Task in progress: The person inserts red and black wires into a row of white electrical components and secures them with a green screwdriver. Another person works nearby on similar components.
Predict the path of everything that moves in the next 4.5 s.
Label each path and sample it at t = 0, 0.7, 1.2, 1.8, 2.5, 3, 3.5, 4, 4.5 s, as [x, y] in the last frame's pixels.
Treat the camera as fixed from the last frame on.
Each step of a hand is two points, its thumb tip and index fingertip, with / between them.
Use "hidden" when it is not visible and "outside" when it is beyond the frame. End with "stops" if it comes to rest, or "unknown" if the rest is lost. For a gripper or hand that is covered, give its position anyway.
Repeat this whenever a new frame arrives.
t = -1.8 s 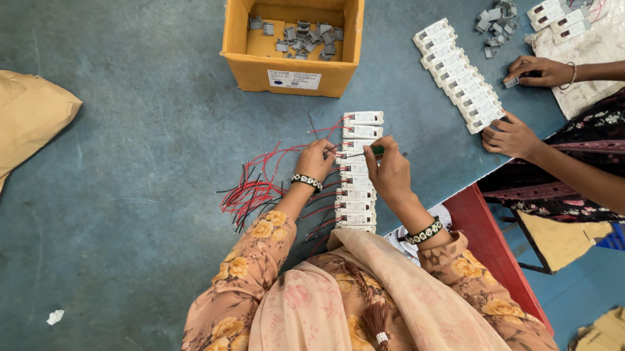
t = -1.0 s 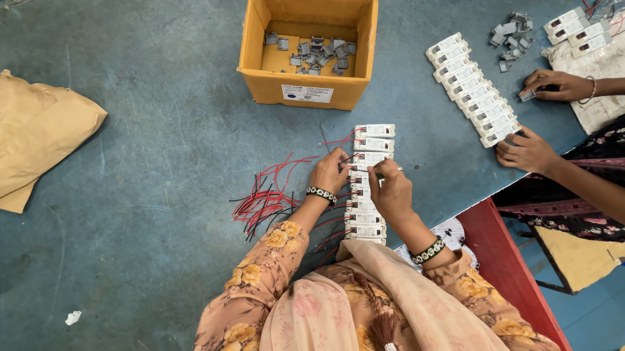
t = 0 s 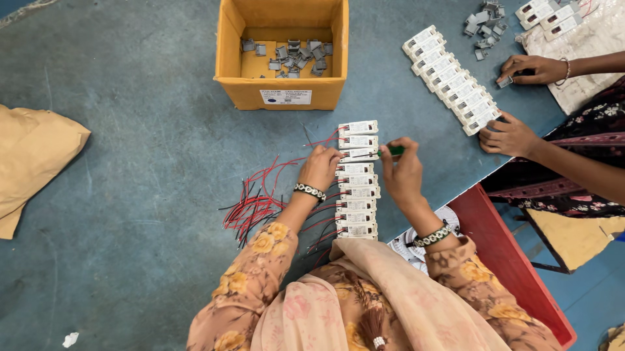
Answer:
short black wire: [338, 158] [334, 157] [332, 157] hidden hidden hidden hidden [300, 175] [300, 175]
left hand: [337, 158]/[338, 156] [333, 160]/[332, 157] [333, 160]/[331, 156] [333, 157]/[332, 154] [338, 158]/[331, 155] [337, 155]/[331, 156] [338, 156]/[331, 156] [299, 165]/[295, 159] [243, 179]/[236, 180]
right hand: [381, 148]/[395, 144] [370, 148]/[385, 145] [369, 148]/[383, 146] [362, 150]/[375, 148] [360, 152]/[372, 149] [361, 151]/[374, 148] [362, 151]/[375, 148] [388, 143]/[402, 139] [396, 149]/[411, 144]

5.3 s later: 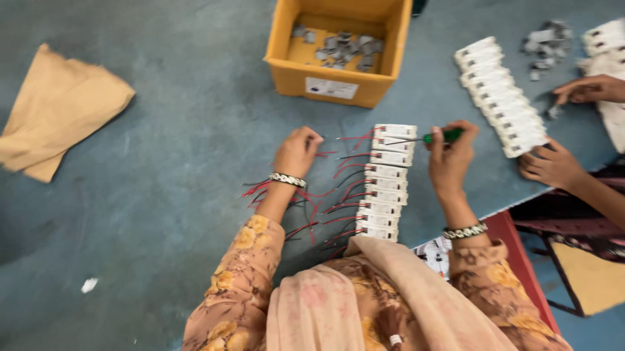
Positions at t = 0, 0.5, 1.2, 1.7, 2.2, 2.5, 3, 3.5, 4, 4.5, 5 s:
green screwdriver: [425, 138] [420, 140] [426, 140] [417, 137] [417, 136] [416, 136] [411, 139] [411, 136] [418, 125] [413, 125] [412, 125]
short black wire: hidden hidden [256, 145] [366, 145] [369, 145] [370, 145] [371, 146] [373, 146] hidden hidden hidden
left hand: [319, 138]/[313, 138] [276, 165]/[269, 166] [257, 147]/[257, 148] [369, 147]/[368, 143] [369, 145]/[366, 143] [371, 145]/[366, 143] [370, 145]/[366, 142] [372, 145]/[369, 143] [377, 134]/[374, 130] stops
right hand: [434, 128]/[451, 125] [430, 128]/[446, 127] [438, 129]/[454, 127] [423, 127]/[439, 123] [412, 132]/[428, 130] [410, 131]/[426, 129] [404, 131]/[419, 130] [407, 129]/[423, 126] [416, 119]/[433, 117] [409, 119]/[425, 117] [405, 121]/[420, 118]

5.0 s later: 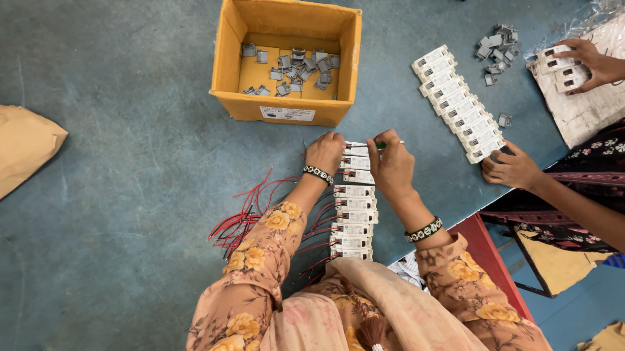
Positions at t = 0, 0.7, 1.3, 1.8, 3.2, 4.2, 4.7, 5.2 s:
green screwdriver: [375, 145] [398, 147] [355, 258] [394, 212] [410, 266] [309, 228] stops
row of white components with wires: [355, 200] [355, 200] [359, 206] [379, 158] [363, 117] stops
row of white components without wires: [458, 103] [458, 103] [458, 103] [458, 103] [458, 103] [450, 118] [446, 124] [458, 105]
bunch of red and black wires: [237, 224] [237, 224] [237, 224] [237, 224] [255, 216] [220, 239] stops
left hand: [343, 146]/[339, 144] [346, 151]/[343, 147] [288, 281]/[282, 259] [287, 278]/[282, 259] [284, 204]/[264, 179] [318, 306]/[316, 296] [316, 291]/[313, 280] [456, 111]/[463, 71]
right hand: [367, 141]/[381, 138] [413, 142]/[428, 141] [346, 277]/[343, 247] [367, 221]/[371, 193] [397, 262]/[400, 251] [355, 211]/[374, 189] [451, 170]/[478, 152] [463, 139]/[482, 119]

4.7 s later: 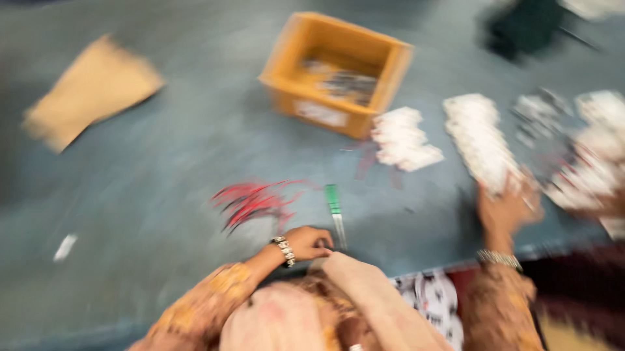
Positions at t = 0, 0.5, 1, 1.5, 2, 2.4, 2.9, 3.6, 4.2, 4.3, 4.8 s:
row of white components without wires: [482, 144] [507, 122] [502, 139] [482, 182] [405, 208] [384, 211] stops
single white component: hidden hidden hidden hidden hidden hidden hidden hidden [400, 294] [416, 290] [429, 270]
left hand: [328, 255]/[328, 247] [491, 127]/[504, 95] [498, 135]/[505, 106] [477, 176]/[495, 148] [400, 202]/[406, 167] [372, 204]/[377, 169] [384, 238]/[392, 199] [361, 304]/[371, 301] [369, 305]/[375, 298] [368, 292]/[373, 285] [360, 260]/[364, 254]
right hand: [479, 180]/[509, 171] [497, 158]/[518, 143] [496, 174]/[519, 162] [460, 214]/[487, 207] [398, 250]/[418, 234] [380, 250]/[397, 231] [381, 250]/[400, 231] [393, 311]/[398, 309] [395, 291]/[403, 282] [409, 284]/[420, 275] [427, 278]/[430, 259]

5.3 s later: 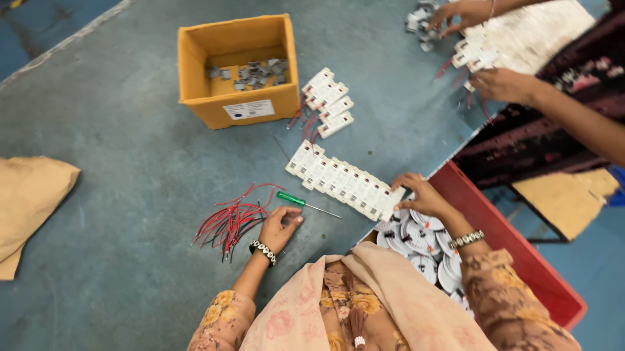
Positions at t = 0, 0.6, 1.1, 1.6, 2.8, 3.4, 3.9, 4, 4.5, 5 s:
green screwdriver: [306, 204] [306, 204] [306, 204] [306, 204] [306, 204] [305, 221] [282, 240] [280, 240] [316, 249] [383, 199]
row of white components without wires: [340, 180] [334, 179] [329, 180] [318, 176] [318, 176] [319, 171] [315, 172] [312, 172] [303, 179] [303, 179]
single white component: [393, 204] [389, 202] [380, 211] [362, 208] [362, 208] [365, 202] [360, 206] [356, 205] [346, 212] [346, 212]
left hand: [301, 220]/[298, 212] [360, 232]/[371, 200] [344, 231]/[359, 210] [302, 229]/[299, 215] [296, 188]/[297, 178] [289, 224]/[299, 216] [271, 248]/[276, 237] [271, 246]/[275, 236] [320, 254]/[311, 239] [269, 238]/[261, 236]
right hand: [395, 210]/[393, 192] [393, 210]/[392, 195] [384, 215]/[384, 203] [419, 252]/[399, 239] outside [347, 221]/[357, 181] [340, 214]/[350, 181] [335, 216]/[347, 183] [323, 252]/[313, 239] [381, 199]/[389, 188]

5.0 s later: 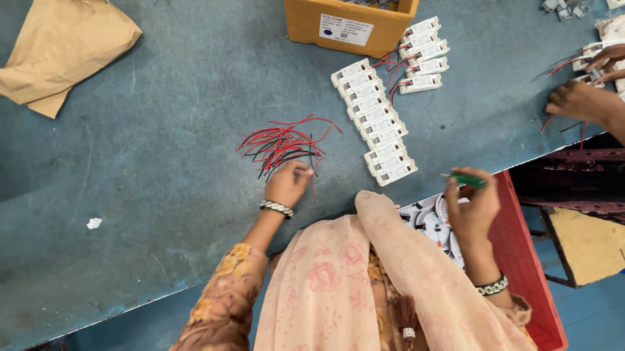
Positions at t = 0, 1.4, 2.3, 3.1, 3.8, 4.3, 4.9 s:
green screwdriver: [456, 177] [456, 182] [460, 185] [462, 190] [469, 175] [487, 116] [487, 116]
bunch of red and black wires: [280, 145] [280, 145] [287, 141] [285, 151] [264, 154] [278, 140] [319, 147]
left hand: [312, 173]/[303, 169] [269, 128]/[261, 112] [294, 138]/[292, 135] [289, 139]/[288, 131] [239, 112]/[248, 111] [237, 86]/[256, 95] [329, 110]/[328, 119]
right hand: [451, 178]/[468, 169] [459, 183]/[481, 175] [460, 184]/[483, 177] [462, 190]/[485, 184] [466, 173]/[497, 152] [355, 145]/[348, 133] [356, 138]/[336, 135]

